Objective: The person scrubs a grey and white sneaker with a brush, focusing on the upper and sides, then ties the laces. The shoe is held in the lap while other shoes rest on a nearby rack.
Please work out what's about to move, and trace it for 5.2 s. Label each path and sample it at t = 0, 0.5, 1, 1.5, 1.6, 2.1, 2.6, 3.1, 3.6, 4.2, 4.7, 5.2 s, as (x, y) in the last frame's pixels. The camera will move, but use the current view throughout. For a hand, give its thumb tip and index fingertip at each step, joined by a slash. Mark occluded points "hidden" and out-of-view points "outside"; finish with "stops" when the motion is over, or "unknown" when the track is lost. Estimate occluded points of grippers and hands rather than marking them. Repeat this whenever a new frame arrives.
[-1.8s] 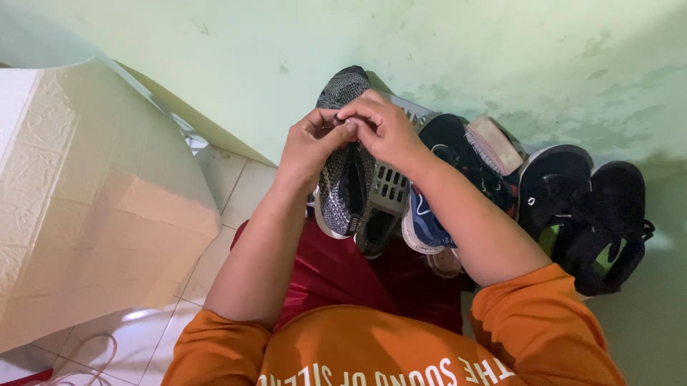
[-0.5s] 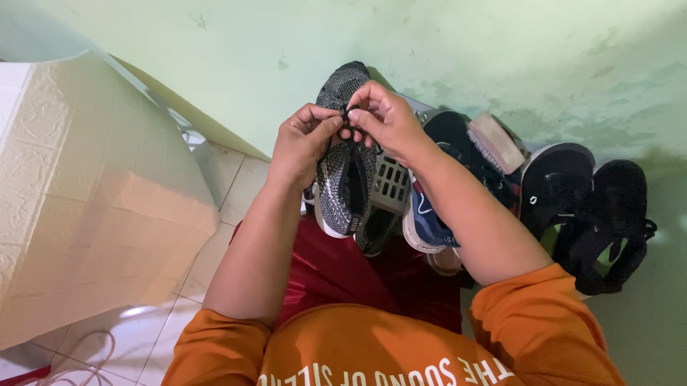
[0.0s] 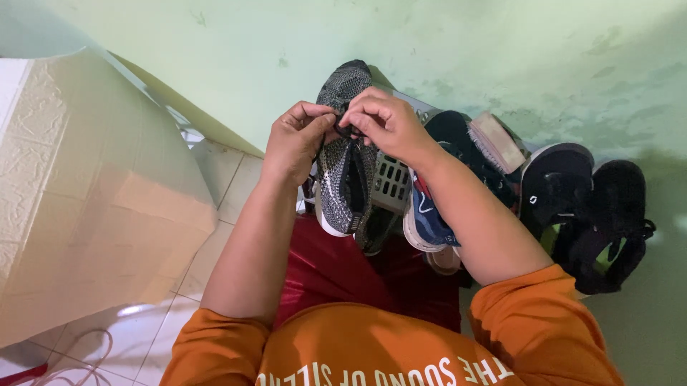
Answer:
left hand: (332, 116)/(330, 111) (335, 121)/(331, 114) (331, 118)/(326, 113) (329, 118)/(323, 114) (329, 119)/(322, 113) (339, 127)/(333, 124) (349, 138)/(350, 141) (346, 137)/(349, 141) (344, 158)/(336, 155) (348, 179)/(335, 185) (326, 143)/(319, 154) (324, 106)/(320, 115)
right hand: (353, 113)/(350, 122) (352, 128)/(351, 111) (352, 116)/(351, 105) (345, 126)/(344, 127) (346, 125)/(347, 125) (347, 131)/(347, 112) (357, 126)/(349, 113) (360, 115)/(353, 103) (384, 105)/(369, 98) (382, 110)/(375, 110) (379, 107)/(372, 102) (373, 116)/(354, 106)

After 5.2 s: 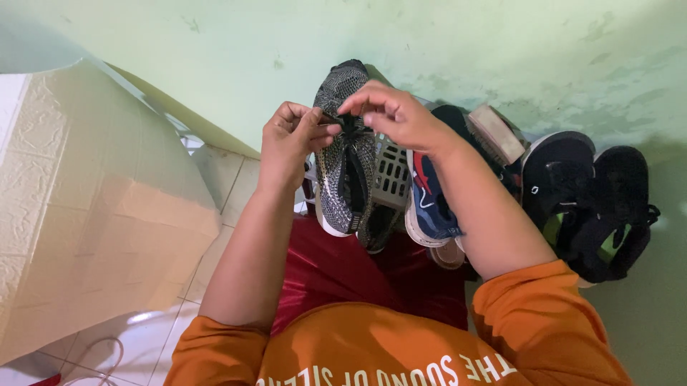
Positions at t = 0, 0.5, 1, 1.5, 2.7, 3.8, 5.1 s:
left hand: (315, 108)/(312, 117) (345, 135)/(345, 123) (350, 144)/(349, 133) (344, 144)/(343, 137) (329, 163)/(334, 165) (332, 127)/(335, 102) (341, 175)/(327, 122)
right hand: (364, 116)/(345, 106) (354, 117)/(351, 122) (368, 97)/(358, 98) (362, 116)/(356, 108) (368, 112)/(374, 118) (354, 124)/(342, 118) (433, 77)/(414, 65)

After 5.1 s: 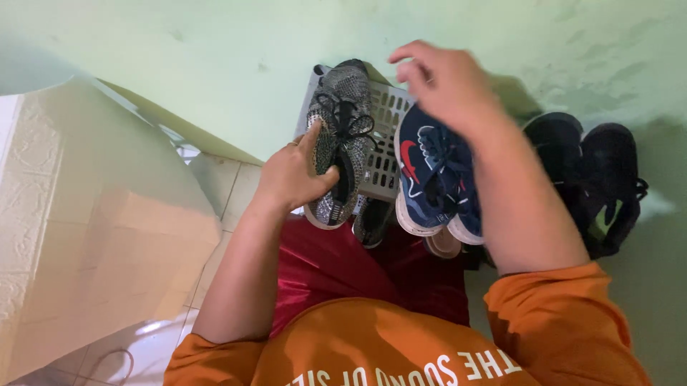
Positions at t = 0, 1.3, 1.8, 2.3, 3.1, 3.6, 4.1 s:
grey and white knit sneaker: (339, 143) (347, 134) (346, 122) (342, 116) (311, 143) (321, 156) (321, 174)
pale pink scrub brush: hidden (466, 111) (483, 121) stops
left hand: (330, 172)/(313, 120) (306, 161)/(322, 124) (308, 164)/(309, 115) (321, 167)/(314, 112) (264, 144)/(307, 133) (302, 159)/(312, 143) (294, 173)/(305, 161)
right hand: (410, 68)/(391, 57) (460, 119)/(459, 89) (413, 124)/(409, 80) (345, 182)/(371, 118) (347, 209)/(344, 163) (356, 203)/(330, 173) (346, 189)/(344, 180)

